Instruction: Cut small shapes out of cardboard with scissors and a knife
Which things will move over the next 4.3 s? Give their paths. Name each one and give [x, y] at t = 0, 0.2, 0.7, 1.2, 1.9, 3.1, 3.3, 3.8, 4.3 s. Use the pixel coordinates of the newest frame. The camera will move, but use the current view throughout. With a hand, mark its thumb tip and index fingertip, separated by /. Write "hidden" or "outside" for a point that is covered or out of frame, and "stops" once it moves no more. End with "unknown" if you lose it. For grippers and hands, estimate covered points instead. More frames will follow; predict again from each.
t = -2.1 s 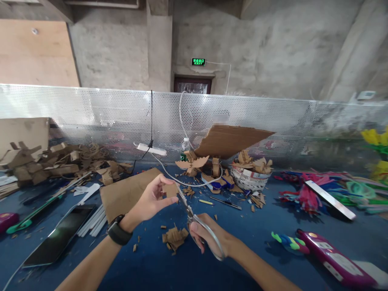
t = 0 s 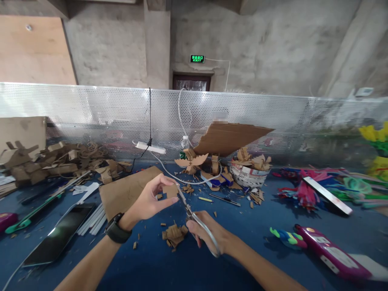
right hand: [185, 221]/[196, 237] [184, 219]/[195, 235] [188, 223]/[201, 243] [188, 224]/[199, 243] [189, 229]/[195, 240] [185, 224]/[196, 240] [195, 222]/[198, 245] [195, 228]/[196, 243] [187, 226]/[196, 239]

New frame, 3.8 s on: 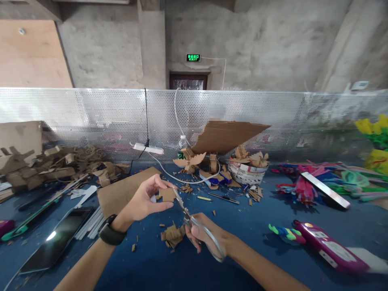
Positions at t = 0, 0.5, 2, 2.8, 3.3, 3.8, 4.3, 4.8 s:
left hand: [172, 204]/[163, 192] [172, 205]/[163, 191] [170, 207]/[162, 191] [171, 207]/[162, 192] [171, 208]/[161, 192] [171, 206]/[161, 192] [173, 200]/[161, 189] [171, 198]/[165, 184]
right hand: [192, 228]/[195, 243] [185, 226]/[195, 239] [181, 226]/[196, 237] [181, 227]/[196, 239] [182, 225]/[195, 238] [183, 227]/[197, 237] [192, 222]/[193, 239] [189, 222]/[201, 239]

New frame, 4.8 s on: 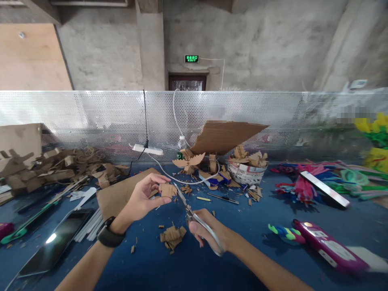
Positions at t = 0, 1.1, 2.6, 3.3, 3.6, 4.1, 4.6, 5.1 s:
silver metal scissors: [195, 217] [192, 222] [189, 224] [189, 224] [188, 224] [188, 224] [188, 222] [198, 206]
left hand: [170, 199]/[164, 185] [167, 197]/[166, 183] [164, 199]/[172, 188] [163, 200]/[171, 189] [162, 200]/[171, 188] [163, 201]/[172, 190] [163, 202]/[171, 190] [171, 195]/[169, 181]
right hand: [188, 223]/[200, 240] [189, 229]/[204, 247] [185, 230]/[198, 251] [178, 230]/[195, 243] [178, 230]/[195, 243] [178, 230]/[195, 246] [178, 229]/[195, 239] [187, 213]/[196, 236]

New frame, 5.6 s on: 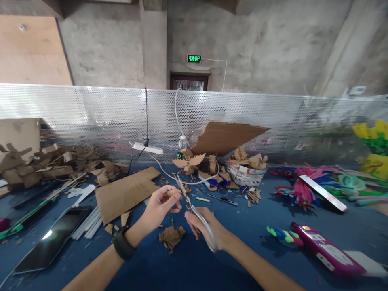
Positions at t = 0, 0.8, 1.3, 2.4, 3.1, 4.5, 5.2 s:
silver metal scissors: [192, 209] [191, 212] [190, 211] [190, 208] [197, 202] [203, 199] [199, 198]
small brown cardboard piece: [175, 194] [173, 193] [174, 195] [176, 194] [183, 202] [183, 202] [177, 206]
left hand: [184, 193]/[179, 194] [178, 185]/[175, 195] [180, 187]/[177, 197] [178, 187]/[177, 197] [186, 197]/[183, 200] [189, 200]/[178, 197] [191, 207]/[186, 208]
right hand: [184, 212]/[195, 231] [186, 216]/[195, 230] [185, 216]/[195, 230] [182, 208]/[192, 229] [186, 205]/[189, 218] [189, 205]/[189, 209] [188, 202]/[193, 208]

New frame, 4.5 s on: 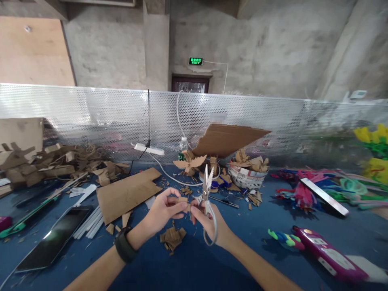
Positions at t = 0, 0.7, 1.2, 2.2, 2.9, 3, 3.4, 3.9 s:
silver metal scissors: [206, 200] [201, 199] [195, 212] stops
small brown cardboard piece: [184, 204] [179, 207] [174, 201] [174, 199] [186, 206] [186, 207] [182, 206] [178, 202]
left hand: [190, 201]/[179, 198] [193, 208]/[188, 209] [188, 202]/[183, 205] [184, 200]/[179, 198] [185, 208]/[186, 208] [187, 208]/[187, 208] [188, 208]/[187, 210] [191, 202]/[185, 208]
right hand: [191, 206]/[190, 211] [189, 203]/[195, 210] [196, 215]/[199, 214] [197, 197]/[195, 196] [193, 209]/[192, 211] [193, 209]/[192, 212] [190, 207]/[193, 211] [204, 197]/[205, 201]

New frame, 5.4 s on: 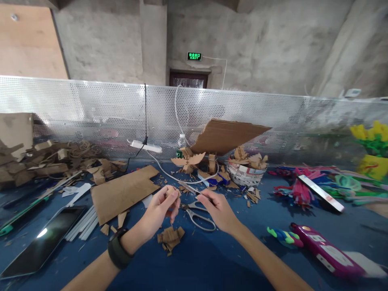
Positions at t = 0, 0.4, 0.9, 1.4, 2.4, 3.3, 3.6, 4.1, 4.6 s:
small brown cardboard piece: [174, 194] [176, 199] [177, 204] [182, 211] [182, 217] [184, 218] stops
slim metal craft knife: [190, 188] [191, 198] [189, 204] [190, 210] [190, 214] [192, 213] stops
left hand: [180, 189]/[174, 201] [181, 198]/[173, 207] [183, 201]/[174, 210] [189, 210]/[179, 218] [193, 221]/[185, 226] [197, 219]/[190, 230] stops
right hand: [197, 194]/[200, 205] [198, 198]/[209, 213] [191, 204]/[188, 209] [194, 207]/[201, 223] [192, 213]/[203, 225] [194, 213]/[196, 235] [194, 212]/[203, 226] [196, 213]/[203, 230] [195, 213]/[201, 231]

